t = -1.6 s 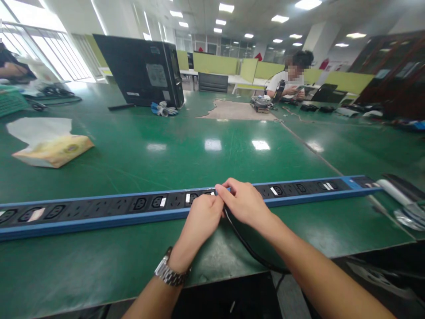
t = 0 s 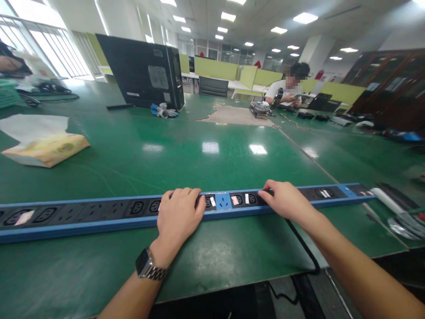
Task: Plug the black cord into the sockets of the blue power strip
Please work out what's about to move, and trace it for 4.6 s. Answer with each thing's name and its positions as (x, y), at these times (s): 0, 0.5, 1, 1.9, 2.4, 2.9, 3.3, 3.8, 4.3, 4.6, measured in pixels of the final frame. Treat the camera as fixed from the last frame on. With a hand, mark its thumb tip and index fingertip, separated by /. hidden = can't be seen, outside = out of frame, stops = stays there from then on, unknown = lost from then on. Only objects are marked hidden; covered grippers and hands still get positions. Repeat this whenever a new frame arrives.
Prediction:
black power cord with plug: (306, 248) (330, 243) (362, 247) (359, 251) (385, 247) (393, 245) (395, 247) (358, 248) (327, 240) (309, 245)
right hand: (262, 190)/(265, 194) (291, 178)/(291, 177) (312, 184)/(314, 188) (324, 180)/(323, 183) (339, 180)/(344, 189) (337, 182)/(346, 191) (342, 173)/(348, 182) (307, 186)/(317, 193) (282, 177)/(290, 191) (263, 185)/(275, 196)

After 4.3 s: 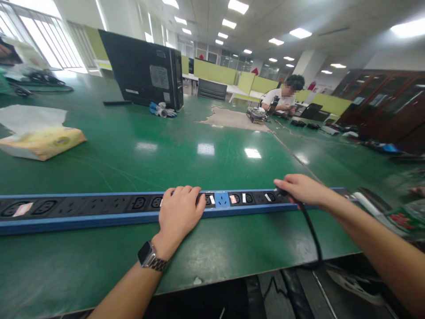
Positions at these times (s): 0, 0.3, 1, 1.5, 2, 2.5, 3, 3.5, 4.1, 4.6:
black power cord with plug: (315, 237) (299, 243) (292, 245) (286, 239) (264, 245) (258, 264) (244, 254) (179, 272) (234, 259) (246, 255)
left hand: (204, 195)/(201, 193) (205, 195)/(201, 194) (205, 195)/(201, 194) (205, 196)/(201, 194) (204, 195)/(201, 194) (238, 221)/(242, 222) (213, 194)/(223, 209) (177, 198)/(176, 224) (218, 196)/(215, 227) (232, 196)/(225, 223)
right hand: (276, 180)/(284, 193) (259, 187)/(269, 197) (254, 189)/(264, 195) (238, 183)/(248, 192) (214, 187)/(224, 190) (209, 193)/(221, 189) (223, 178)/(227, 186) (223, 180)/(226, 186) (222, 175)/(227, 185) (228, 170)/(229, 182)

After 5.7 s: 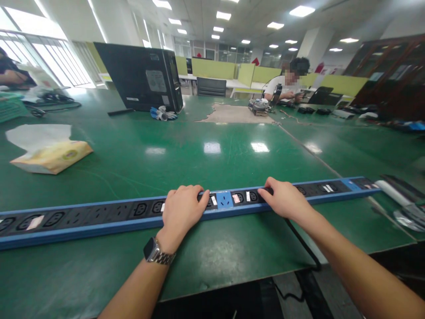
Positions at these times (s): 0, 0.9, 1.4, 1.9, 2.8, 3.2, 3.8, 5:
black power cord with plug: (305, 245) (355, 242) (396, 231) (395, 240) (361, 239) (309, 241) (299, 237) (190, 273)
left hand: (208, 191)/(203, 195) (209, 191)/(204, 195) (209, 191)/(204, 195) (209, 191)/(204, 194) (208, 191)/(204, 196) (207, 191)/(204, 196) (205, 191)/(205, 195) (158, 203)/(173, 226)
right hand: (261, 189)/(266, 192) (309, 183)/(312, 186) (347, 174)/(345, 175) (341, 181)/(340, 182) (311, 183)/(313, 186) (273, 185)/(278, 190) (264, 178)/(272, 183) (179, 178)/(186, 197)

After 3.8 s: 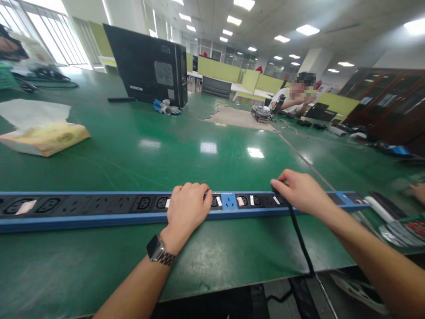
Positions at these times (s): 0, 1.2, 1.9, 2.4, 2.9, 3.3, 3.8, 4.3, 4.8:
black power cord with plug: (301, 242) (199, 270) (186, 272) (237, 265) (239, 258) (257, 252) (269, 258) (310, 251) (304, 251)
left hand: (211, 189)/(209, 193) (170, 197)/(182, 221) (184, 198)/(182, 230) (225, 194)/(224, 232) (234, 194)/(233, 224) (238, 196)/(239, 226) (210, 193)/(208, 187) stops
right hand: (270, 182)/(276, 188) (194, 173)/(196, 193) (208, 195)/(211, 206) (256, 187)/(250, 194) (247, 191)/(243, 199) (243, 189)/(239, 195) (239, 184)/(242, 187) (275, 189)/(278, 193) (272, 191)/(274, 196)

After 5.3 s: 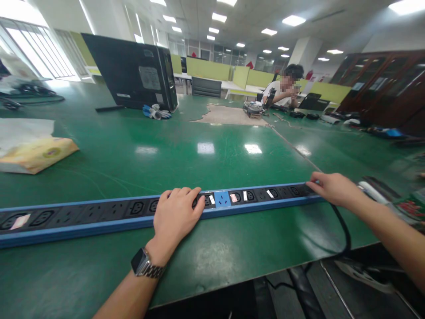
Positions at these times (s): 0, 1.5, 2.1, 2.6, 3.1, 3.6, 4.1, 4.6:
black power cord with plug: (347, 237) (299, 238) (295, 240) (370, 223) (375, 231) (368, 225) (343, 236) (295, 236)
right hand: (307, 182)/(312, 184) (265, 185)/(270, 189) (264, 190)/(266, 195) (333, 178)/(334, 176) (337, 185)/(336, 185) (329, 172)/(328, 172) (307, 186)/(308, 188) (269, 184)/(270, 189)

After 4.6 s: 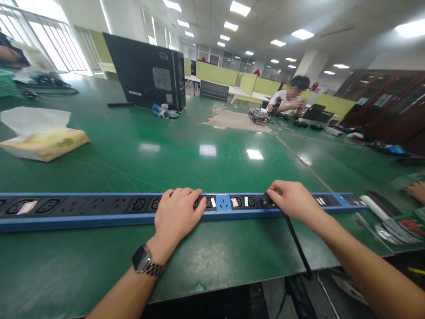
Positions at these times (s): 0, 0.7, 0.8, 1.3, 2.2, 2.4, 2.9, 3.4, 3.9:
black power cord with plug: (297, 244) (295, 247) (265, 248) (249, 251) (263, 258) (186, 266) (191, 272) (201, 265) (199, 261)
left hand: (206, 198)/(203, 193) (205, 197)/(203, 193) (204, 197)/(203, 193) (200, 194)/(200, 193) (233, 186)/(244, 209) (162, 178)/(170, 205) (179, 194)/(174, 225) (184, 196)/(171, 234) (179, 195)/(166, 234)
right hand: (274, 190)/(274, 196) (266, 184)/(264, 190) (232, 192)/(232, 198) (226, 193)/(225, 198) unknown

